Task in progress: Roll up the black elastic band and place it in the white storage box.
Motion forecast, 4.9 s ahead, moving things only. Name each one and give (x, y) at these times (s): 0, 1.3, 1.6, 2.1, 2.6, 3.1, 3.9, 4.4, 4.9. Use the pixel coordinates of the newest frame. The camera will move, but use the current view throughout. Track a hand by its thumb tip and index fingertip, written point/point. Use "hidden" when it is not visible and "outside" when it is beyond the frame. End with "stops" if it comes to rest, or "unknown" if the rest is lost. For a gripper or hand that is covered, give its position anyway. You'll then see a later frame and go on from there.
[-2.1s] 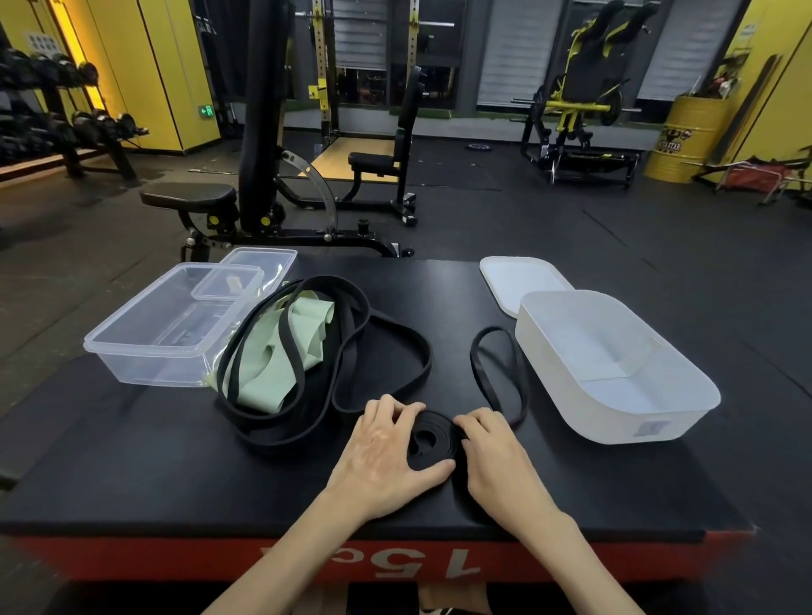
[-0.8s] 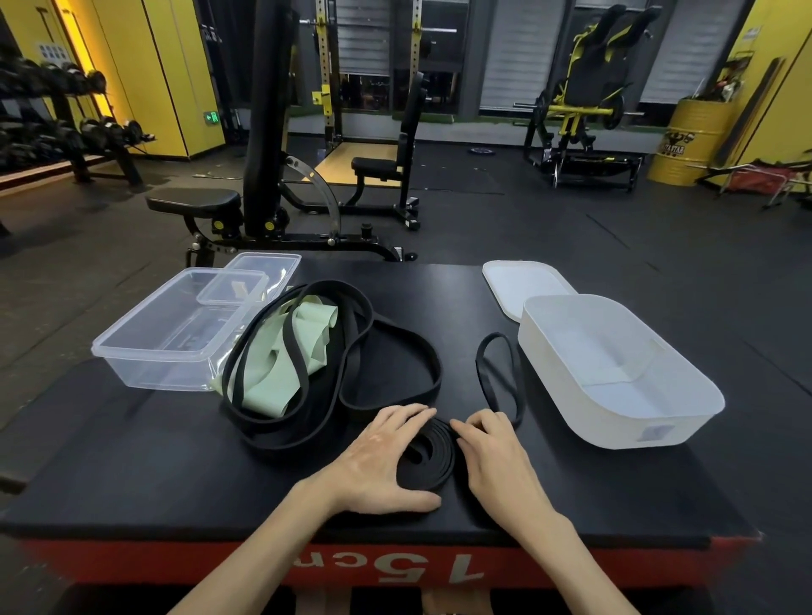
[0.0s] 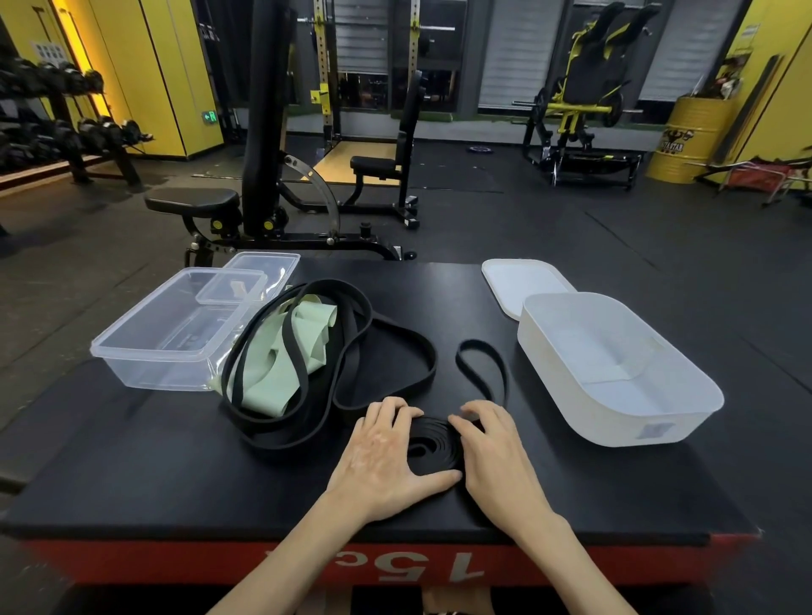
black elastic band: (434, 444) (449, 428) (445, 434) (454, 420) (449, 423) (460, 420) (459, 424) (454, 428) (451, 426)
left hand: (460, 472)/(426, 404) (469, 445)/(433, 385) (452, 468)/(442, 388) (473, 434)/(434, 376) (456, 455)/(451, 376) (480, 434)/(445, 381) (477, 449)/(452, 378) (459, 468)/(450, 382) (460, 466)/(440, 376)
right hand: (470, 453)/(454, 423) (483, 449)/(476, 423) (486, 445)/(470, 421) (482, 447)/(481, 431) (503, 446)/(475, 418) (490, 441)/(486, 432) (497, 438)/(483, 399) (483, 434)/(477, 411) (513, 461)/(490, 444)

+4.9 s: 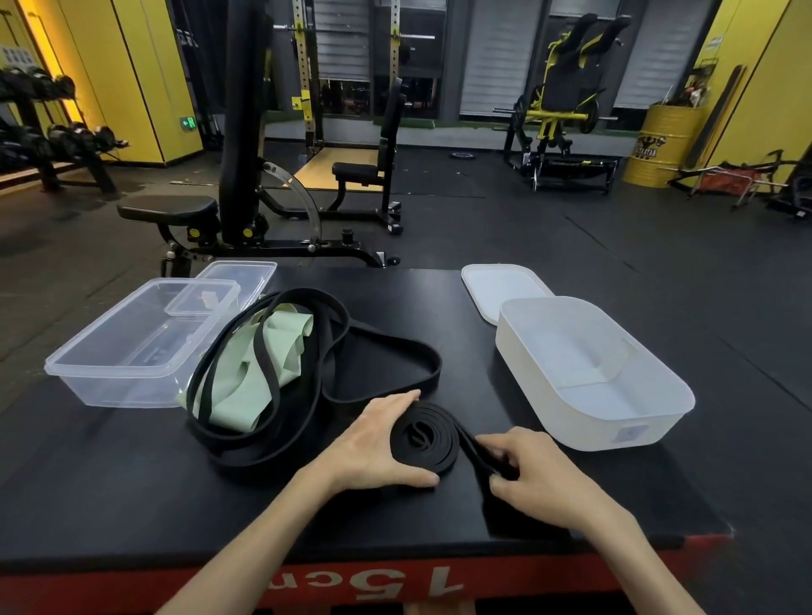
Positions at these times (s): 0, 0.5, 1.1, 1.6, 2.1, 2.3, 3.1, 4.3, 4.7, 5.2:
black elastic band: (428, 437) (436, 433) (441, 433) (438, 427) (438, 429) (437, 429) (434, 432) (556, 328) (539, 341) (541, 343)
left hand: (437, 478)/(417, 386) (464, 474)/(424, 389) (457, 470)/(419, 382) (443, 455)/(425, 398) (467, 473)/(440, 432) (458, 470)/(439, 428) (454, 479)/(427, 388) (501, 388)/(482, 355) stops
right hand: (490, 472)/(468, 454) (466, 449)/(461, 428) (482, 444)/(495, 460) (432, 432)/(460, 413) (452, 419)/(466, 404) (453, 420)/(478, 415) (444, 431)/(468, 416) (565, 327)/(585, 314) (543, 343)/(561, 332) (542, 345)/(568, 335)

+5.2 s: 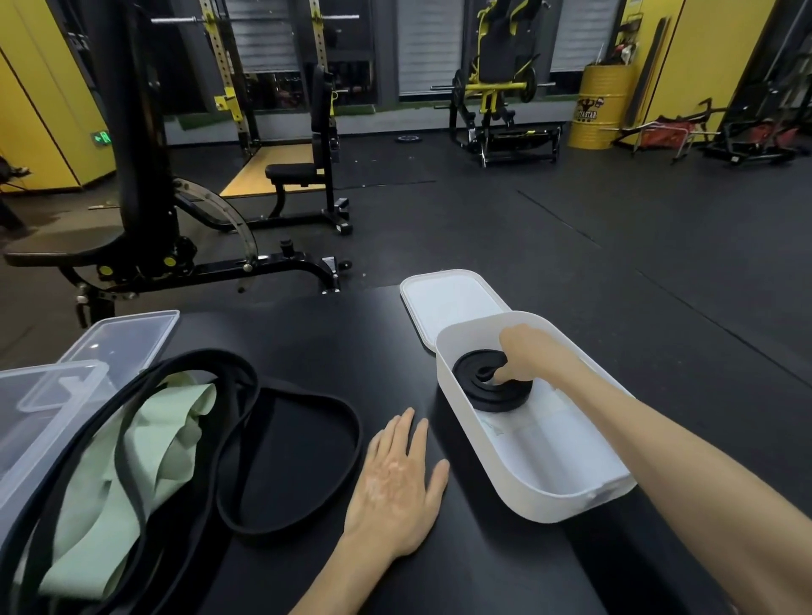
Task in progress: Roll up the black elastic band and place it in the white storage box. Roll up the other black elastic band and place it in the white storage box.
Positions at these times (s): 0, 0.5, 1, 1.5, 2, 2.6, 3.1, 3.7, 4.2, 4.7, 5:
black elastic band: (490, 379) (490, 382) (487, 377) (488, 378) (485, 397) stops
black elastic band: (213, 463) (213, 463) (213, 463) (213, 463) (213, 463) (213, 463) (216, 447) (170, 488) (115, 415) (159, 358) (237, 303)
left hand: (442, 462)/(422, 406) (445, 460)/(422, 410) (440, 466)/(419, 444) (443, 460)/(423, 410) (428, 457)/(423, 431) (242, 498)/(253, 458) (179, 514)/(167, 489) (6, 373)/(23, 353) outside (85, 71)/outside (209, 259)/(236, 250)
right hand: (494, 374)/(520, 362) (497, 376)/(522, 368) (491, 374)/(517, 362) (496, 358)/(499, 339) (452, 356)/(451, 347) (261, 468)/(257, 453) (219, 504)/(196, 478) (234, 541)/(213, 503) (66, 310)/(201, 180) (149, 5)/(128, 3) outside

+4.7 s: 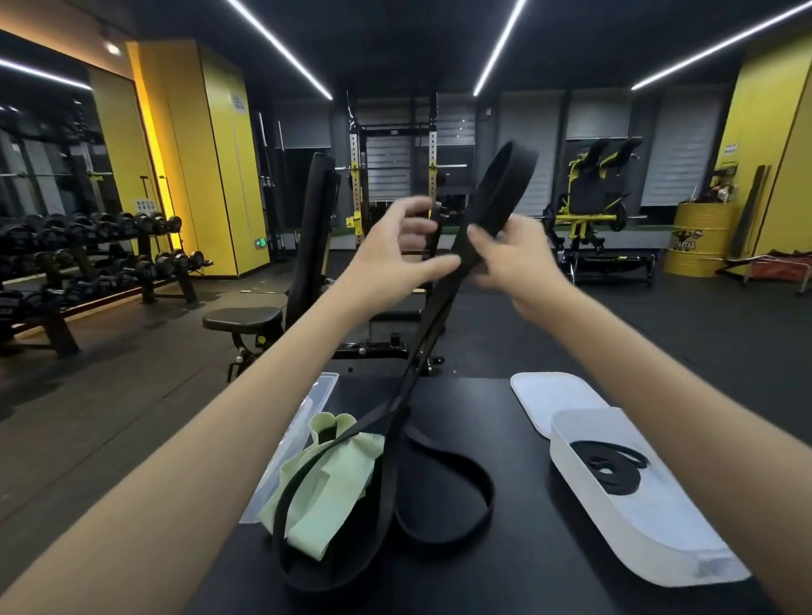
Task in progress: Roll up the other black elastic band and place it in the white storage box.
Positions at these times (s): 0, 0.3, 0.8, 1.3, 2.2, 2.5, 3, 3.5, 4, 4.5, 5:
black elastic band: (406, 387) (450, 362) (434, 379) (436, 383) (424, 375) (424, 357) (455, 337) (466, 349) (460, 400) (484, 384) (523, 396)
left hand: (456, 258)/(433, 202) (455, 334)/(456, 332) (432, 258)/(444, 276) (437, 265)/(440, 292) (401, 246)/(416, 253) (416, 215)/(428, 211) (456, 361)/(453, 337) (463, 309)/(469, 310) (457, 276)/(461, 283) (464, 234)/(476, 264) (512, 348)/(527, 352)
right hand: (468, 230)/(463, 231) (473, 148)/(471, 155) (434, 260)/(424, 288) (416, 296)/(411, 304) (409, 287)/(401, 307) (398, 291)/(391, 290) (449, 182)/(434, 183) (457, 158)/(445, 175) (452, 288)/(426, 302) (468, 303)/(469, 307) (513, 256)/(519, 267)

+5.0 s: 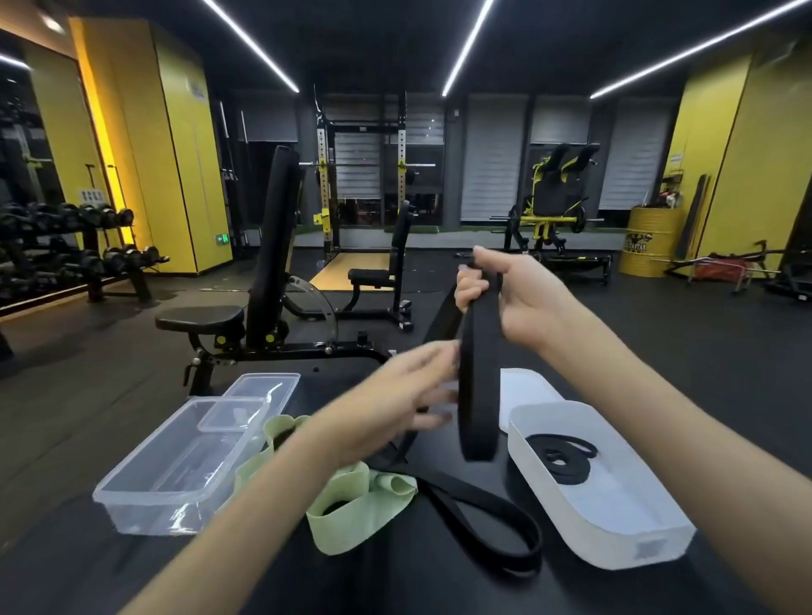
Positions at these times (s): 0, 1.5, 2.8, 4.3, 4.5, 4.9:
black elastic band: (476, 393) (443, 392) (413, 386) (432, 376) (431, 375) (435, 397)
left hand: (462, 346)/(478, 350) (419, 272)/(437, 301) (431, 326)/(437, 345) (428, 358)/(439, 368) (426, 356)/(434, 358) (443, 367)/(447, 376)
right hand: (467, 254)/(472, 265) (441, 315)/(454, 342) (417, 311)/(414, 331) (426, 324)/(410, 332) (429, 315)/(414, 319) (426, 356)/(424, 362)

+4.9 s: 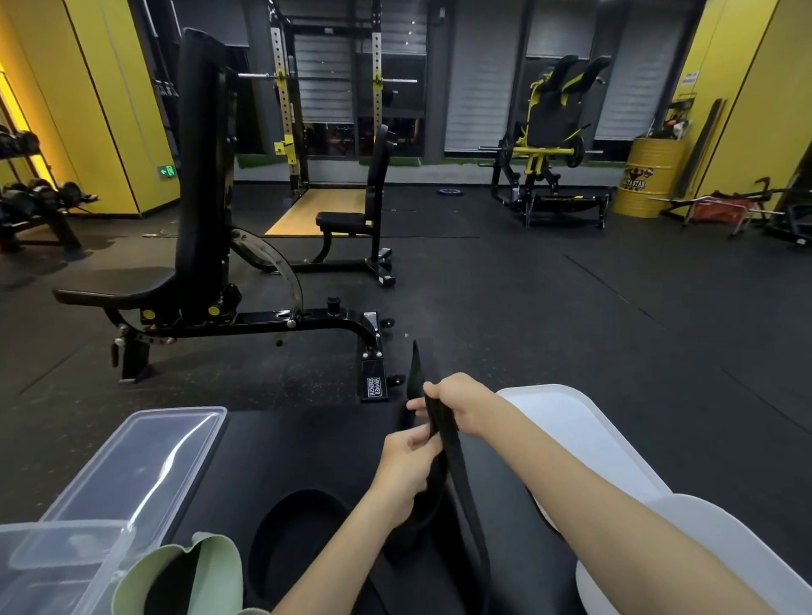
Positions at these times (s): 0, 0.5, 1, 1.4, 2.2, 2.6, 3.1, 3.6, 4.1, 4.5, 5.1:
black elastic band: (444, 469) (436, 470) (434, 489) (421, 498) (421, 485) (431, 467) (479, 464) (480, 428) (478, 448) (486, 461) (496, 506)
left hand: (458, 425)/(463, 435) (432, 425)/(445, 427) (428, 414)/(428, 423) (428, 433)/(434, 420) (439, 398)/(470, 431) (434, 366)/(460, 392) (462, 361)/(462, 402) (485, 372)/(489, 395) (484, 347)/(486, 346) (484, 342)/(480, 383) (522, 407)/(529, 426)
right hand: (425, 388)/(422, 397) (417, 368)/(404, 370) (437, 501)/(444, 507) (429, 442)/(421, 453) (442, 376)/(433, 402) (429, 350)/(433, 389) (453, 394)/(445, 412) (468, 311)/(450, 321) (486, 316)/(459, 361) (477, 395)/(468, 408) (510, 340)/(468, 373)

